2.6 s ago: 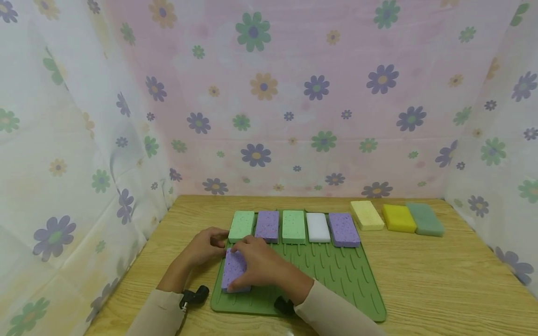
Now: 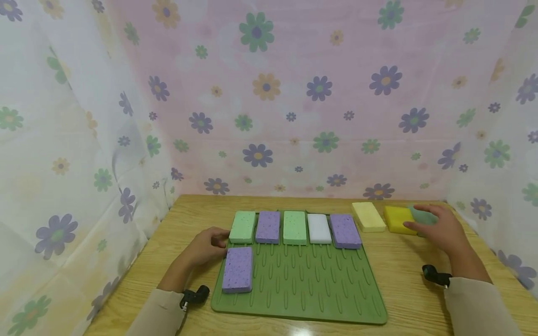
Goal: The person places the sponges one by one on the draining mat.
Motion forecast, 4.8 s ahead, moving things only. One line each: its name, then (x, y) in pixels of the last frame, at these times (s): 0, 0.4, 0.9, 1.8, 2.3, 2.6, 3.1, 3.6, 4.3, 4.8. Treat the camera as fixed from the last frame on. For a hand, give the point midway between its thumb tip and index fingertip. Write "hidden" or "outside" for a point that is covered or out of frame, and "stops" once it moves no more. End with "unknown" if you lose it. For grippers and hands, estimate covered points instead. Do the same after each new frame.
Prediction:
dark green sponge: (426, 219) (429, 221) (430, 222) (432, 217) (411, 212) (399, 213) (374, 216) (339, 233) (296, 254) (282, 260)
right hand: (416, 214) (426, 217) (433, 226) (436, 218) (414, 209) (400, 211) (376, 217) (341, 237) (298, 265) (284, 272)

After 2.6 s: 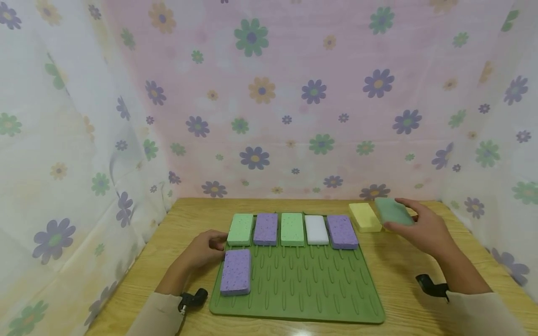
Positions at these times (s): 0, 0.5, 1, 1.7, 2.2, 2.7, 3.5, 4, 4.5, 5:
dark green sponge: (393, 213) (369, 216) (335, 233) (294, 255) (279, 262) (274, 267) (269, 269) stops
right hand: (395, 210) (372, 217) (337, 237) (295, 265) (282, 273) (278, 280) (276, 286) (279, 284) (297, 265) (328, 236)

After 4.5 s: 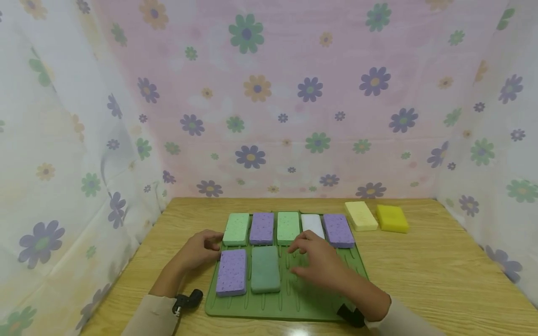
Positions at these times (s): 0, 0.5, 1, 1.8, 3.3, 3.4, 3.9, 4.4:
bright yellow sponge: (393, 218) (393, 218) (393, 218) (392, 216) (392, 215) (389, 215) (370, 221) (347, 235)
right hand: (294, 265) (325, 235) (356, 217) (392, 216) (393, 217) (390, 218) (372, 224) (350, 237)

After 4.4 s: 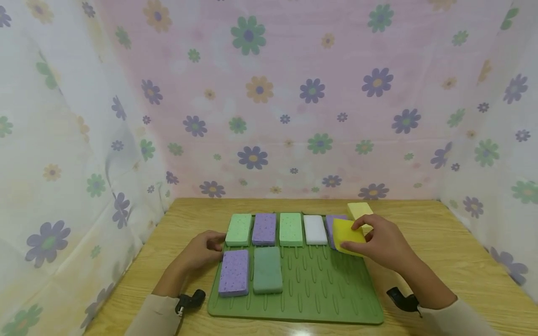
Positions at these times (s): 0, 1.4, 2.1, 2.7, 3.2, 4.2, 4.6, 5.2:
bright yellow sponge: (350, 236) (302, 266) stops
right hand: (352, 238) (311, 275) (312, 276) (325, 255) (350, 214) (367, 227) stops

